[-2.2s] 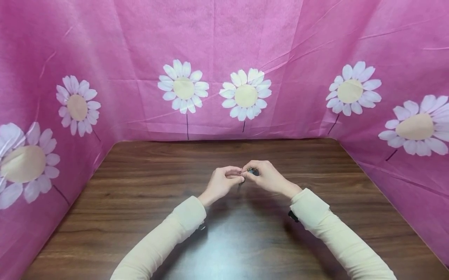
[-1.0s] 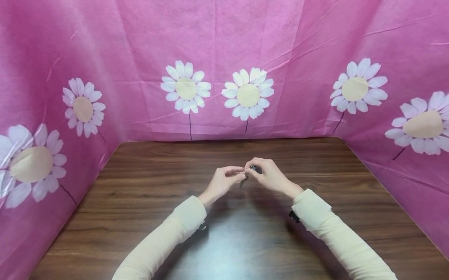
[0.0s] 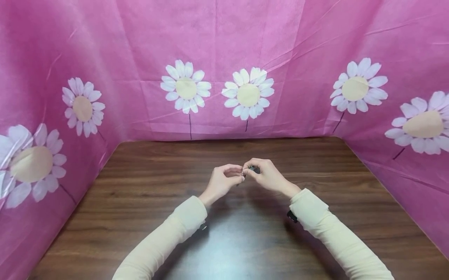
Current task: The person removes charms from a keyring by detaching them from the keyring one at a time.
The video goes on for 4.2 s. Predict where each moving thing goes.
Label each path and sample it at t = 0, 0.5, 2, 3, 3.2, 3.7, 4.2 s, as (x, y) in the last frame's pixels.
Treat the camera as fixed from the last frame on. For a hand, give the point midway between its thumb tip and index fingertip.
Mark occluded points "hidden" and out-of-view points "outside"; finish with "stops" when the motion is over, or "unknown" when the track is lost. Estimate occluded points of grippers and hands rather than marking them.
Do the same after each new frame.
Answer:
blue charm with gold clasp: (253, 168) (255, 168) hidden (257, 174) (255, 176) (246, 180) (246, 179)
keyring with silver key: (241, 178) (244, 179) (242, 174) (231, 177) (228, 179) (224, 180) (221, 180)
left hand: (249, 174) (250, 174) (249, 174) (238, 171) (234, 171) (230, 173) (227, 175)
right hand: (248, 172) (250, 171) (250, 170) (261, 165) (261, 167) (254, 176) (254, 180)

